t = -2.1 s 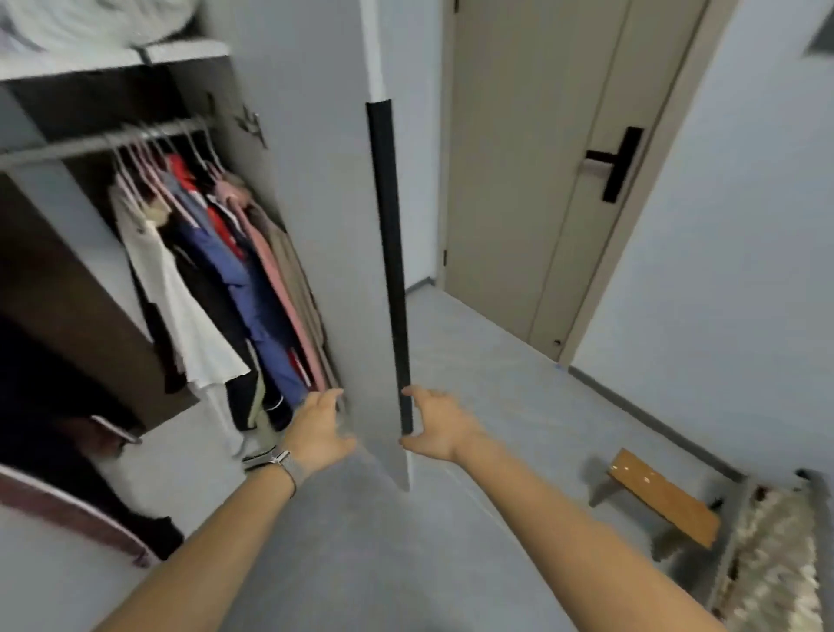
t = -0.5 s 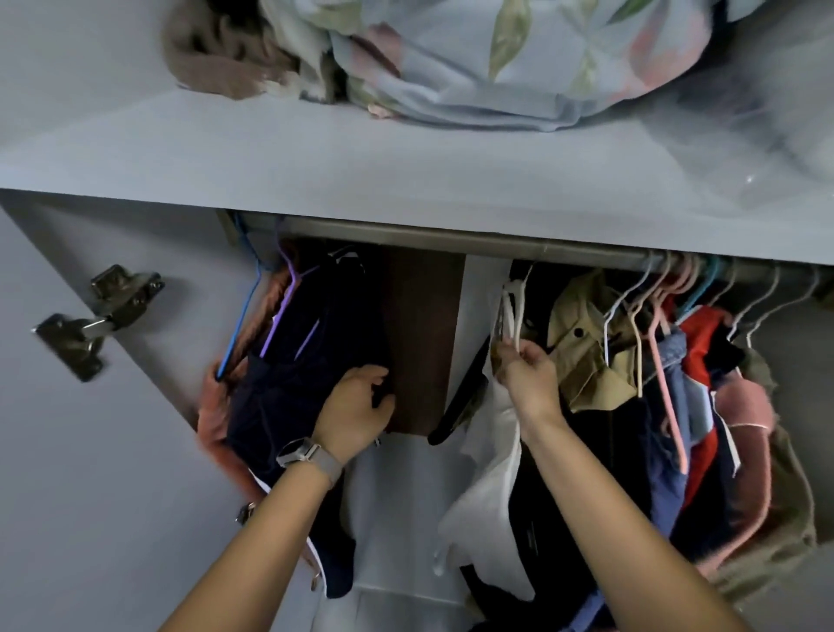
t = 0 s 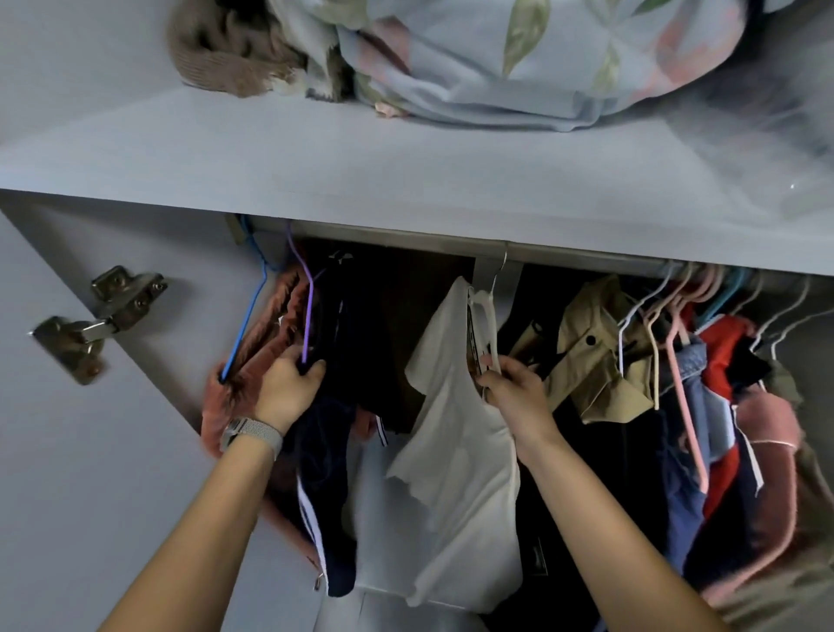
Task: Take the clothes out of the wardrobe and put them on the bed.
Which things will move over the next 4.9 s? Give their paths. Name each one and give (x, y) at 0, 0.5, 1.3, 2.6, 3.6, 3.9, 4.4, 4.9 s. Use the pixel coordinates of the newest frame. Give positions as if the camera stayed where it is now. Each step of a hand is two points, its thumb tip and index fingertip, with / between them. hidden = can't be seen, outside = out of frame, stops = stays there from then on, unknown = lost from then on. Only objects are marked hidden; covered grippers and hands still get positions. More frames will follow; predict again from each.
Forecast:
white T-shirt on a hanger: (459, 469) (479, 484) (485, 518) (453, 327) outside hidden hidden hidden
navy white-striped track pants on a purple hanger: (328, 430) (385, 469) (456, 465) (512, 482) outside hidden hidden hidden
left hand: (320, 362)/(315, 355) (388, 372)/(390, 358) (467, 392)/(481, 380) (517, 375)/(535, 356) unknown
right hand: (478, 374)/(473, 359) (480, 371)/(479, 356) (460, 351)/(465, 363) (542, 415)/(544, 405) unknown

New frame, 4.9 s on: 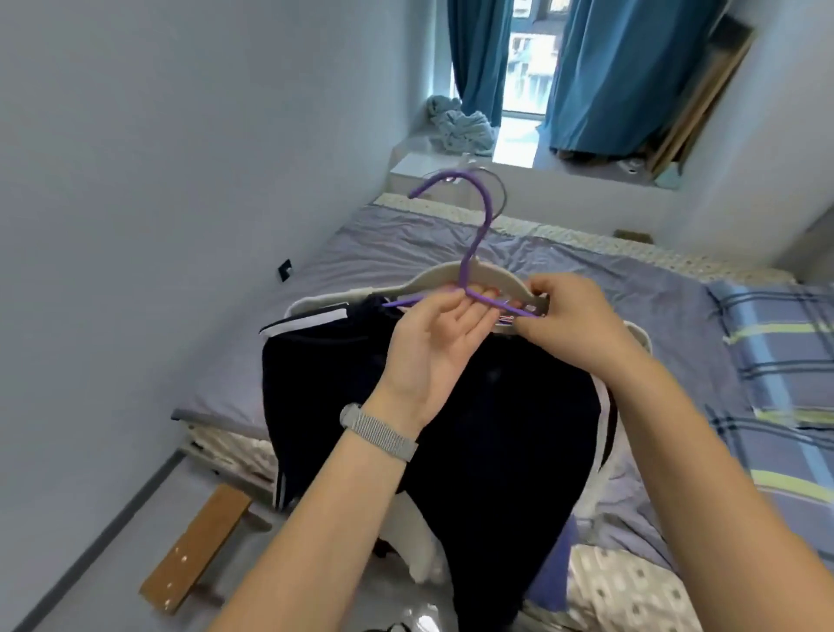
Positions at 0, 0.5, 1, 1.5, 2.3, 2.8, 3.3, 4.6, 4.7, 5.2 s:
white T-shirt on a hanger: (410, 534) (455, 457) (442, 453) (434, 477) stops
navy white-striped track pants on a purple hanger: (476, 450) (512, 356) (510, 341) (474, 345) stops
left hand: (469, 301)/(480, 288) (514, 295)/(517, 277) (483, 273)/(483, 273) (375, 360)/(372, 346) unknown
right hand: (515, 322)/(515, 318) (532, 308)/(530, 308) (537, 288)/(547, 278) (437, 337)/(427, 327) outside unknown

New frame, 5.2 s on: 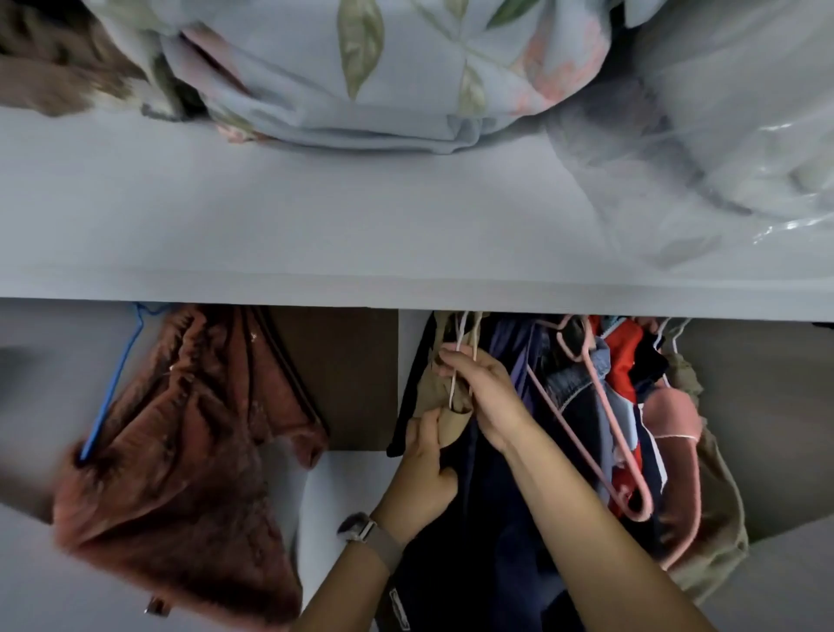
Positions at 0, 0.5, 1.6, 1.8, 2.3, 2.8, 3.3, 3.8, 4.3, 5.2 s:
khaki and black jacket on a hanger: (450, 443) (427, 462) outside outside hidden hidden hidden hidden hidden hidden
dark navy garment on a peach hanger: (515, 495) (521, 515) outside outside hidden hidden hidden hidden hidden hidden
left hand: (451, 463)/(459, 405) (394, 484)/(407, 459) outside unknown
right hand: (437, 354)/(437, 353) (429, 351)/(434, 356) outside unknown

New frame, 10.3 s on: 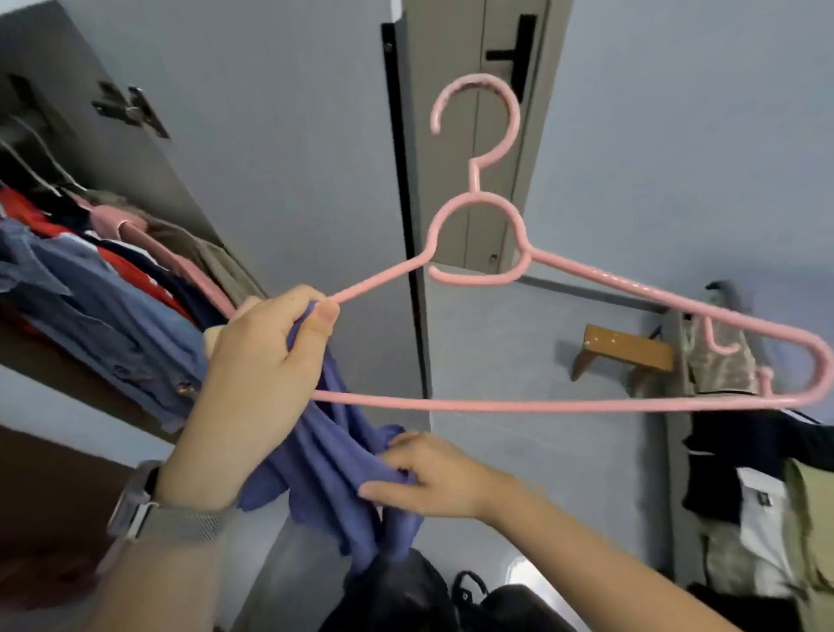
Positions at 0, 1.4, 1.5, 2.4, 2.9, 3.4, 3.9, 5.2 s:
purple-blue T-shirt on a pink hanger: (332, 463) outside outside outside outside outside stops
left hand: (326, 301)/(327, 335) outside outside outside outside outside (783, 360)/(764, 333) (119, 399)/(108, 391)
right hand: (362, 483)/(399, 486) outside outside outside outside outside outside (87, 321)/(75, 282)

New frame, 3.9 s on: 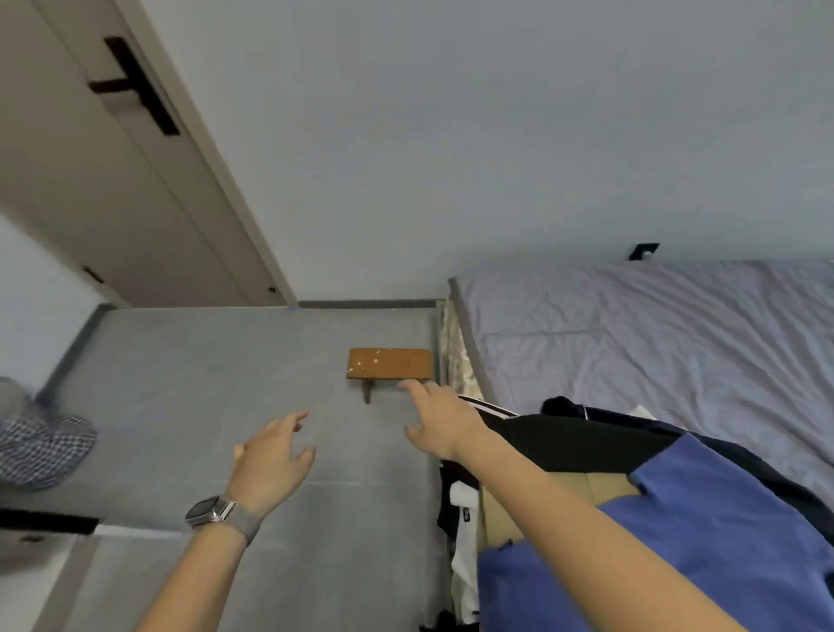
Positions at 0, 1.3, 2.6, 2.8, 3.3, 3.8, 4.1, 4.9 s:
red and white jacket on a blue hanger: outside outside outside outside outside outside outside (227, 534)
left hand: (314, 442)/(310, 408) outside outside outside outside outside outside outside/(13, 584)
right hand: (406, 426)/(402, 382) outside outside outside outside outside outside outside

